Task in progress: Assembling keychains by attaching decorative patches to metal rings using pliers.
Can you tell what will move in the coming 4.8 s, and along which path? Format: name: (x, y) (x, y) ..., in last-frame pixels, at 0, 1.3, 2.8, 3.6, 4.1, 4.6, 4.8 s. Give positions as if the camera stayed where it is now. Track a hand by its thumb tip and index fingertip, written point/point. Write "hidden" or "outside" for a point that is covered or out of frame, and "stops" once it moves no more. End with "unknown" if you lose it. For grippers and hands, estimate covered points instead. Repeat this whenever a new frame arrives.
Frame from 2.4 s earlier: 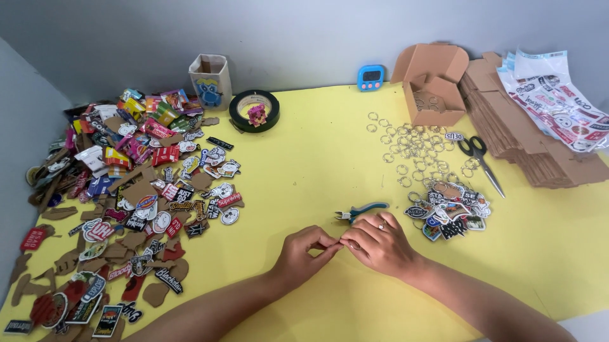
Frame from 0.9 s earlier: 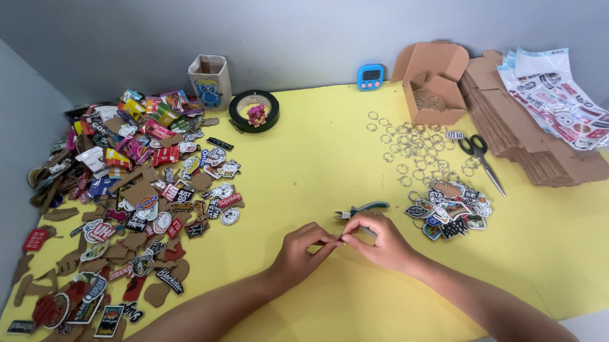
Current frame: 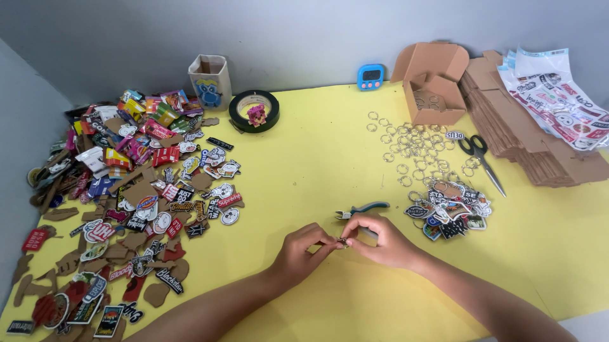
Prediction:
blue-handled pliers: (358, 211) (358, 211) (358, 211) (359, 221) (368, 196) (365, 237) (359, 243)
metal key ring with chain: (344, 243) (346, 251) (343, 244) (338, 245) (338, 245) (339, 256) (339, 260)
left hand: (336, 244)/(336, 245) (337, 245)/(338, 246) (344, 246)/(341, 246) (336, 237)/(338, 241) (334, 238)/(340, 240) (338, 248)/(342, 253) (339, 252)/(341, 257)
right hand: (346, 240)/(344, 241) (347, 240)/(348, 240) (346, 241)/(348, 243) (354, 245)/(356, 206) (372, 204)/(365, 193) (366, 232)/(361, 232) (357, 239)/(353, 233)

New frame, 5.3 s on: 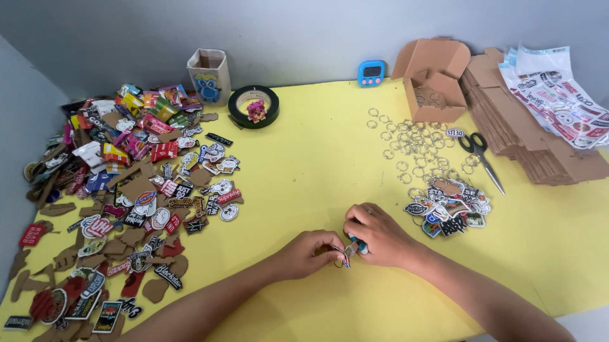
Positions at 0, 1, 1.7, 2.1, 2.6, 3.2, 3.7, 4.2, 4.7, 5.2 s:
blue-handled pliers: (357, 245) (358, 246) (357, 247) (357, 248) (357, 246) (356, 247) (357, 242) (350, 229) (358, 232) (358, 232)
blue, red and orange logo patch: (342, 256) (342, 256) (342, 258) (342, 258) (342, 257) (343, 254) (342, 251) (329, 226) (329, 231) (361, 228)
metal key ring with chain: (340, 262) (341, 263) (339, 265) (339, 266) (341, 264) (340, 262) (340, 259) (334, 236) (334, 236) (366, 209)
left hand: (342, 255)/(341, 259) (343, 254)/(343, 259) (345, 258)/(341, 260) (344, 259)/(340, 263) (342, 255)/(340, 259) (342, 255)/(340, 257) (341, 252)/(340, 249) (327, 224)/(327, 226) (331, 229)/(332, 230) (325, 230)/(321, 229)
right hand: (353, 240)/(352, 234) (354, 236)/(354, 235) (355, 238)/(354, 236) (354, 241)/(352, 238) (352, 237)/(352, 235) (357, 238)/(357, 238) (352, 235)/(354, 234) (344, 233)/(338, 231) (340, 241)/(337, 243) (363, 209)/(361, 206)

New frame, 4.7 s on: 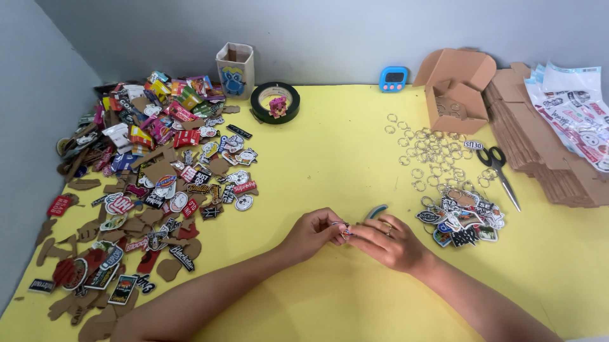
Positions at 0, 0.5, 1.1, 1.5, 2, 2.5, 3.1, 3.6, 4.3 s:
blue, red and orange logo patch: (343, 229) (374, 228) hidden hidden hidden hidden hidden hidden hidden
metal key ring with chain: (347, 234) (382, 210) hidden hidden hidden hidden hidden hidden hidden
blue and white Oreo patch: (223, 144) (223, 144) hidden hidden hidden (280, 158) (323, 206) (330, 211) (342, 218)
left hand: (344, 227)/(345, 228) (338, 227)/(334, 226) (224, 152)/(220, 138) (224, 152)/(216, 145) (212, 152)/(214, 151) (284, 162)/(290, 150) (325, 209)/(342, 201) (323, 210)/(334, 198) (336, 217)/(335, 212)
right hand: (353, 239)/(350, 241) (379, 211)/(376, 207) (468, 188)/(462, 182) (453, 184)/(449, 178) (436, 185)/(433, 180) (406, 189)/(402, 184) (401, 190)/(406, 188) (400, 189)/(406, 189) (378, 208)/(374, 205)

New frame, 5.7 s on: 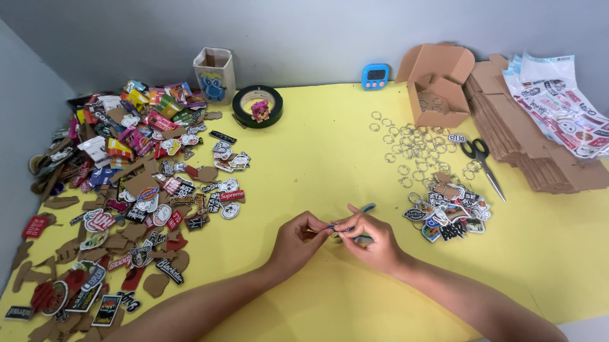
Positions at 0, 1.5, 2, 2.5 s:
left hand: (332, 232)/(325, 230) (330, 231)/(318, 221) (330, 229)/(313, 222) (330, 230)/(312, 225)
right hand: (339, 235)/(348, 240) (335, 232)/(336, 232) (338, 231)/(343, 231) (337, 232)/(343, 233)

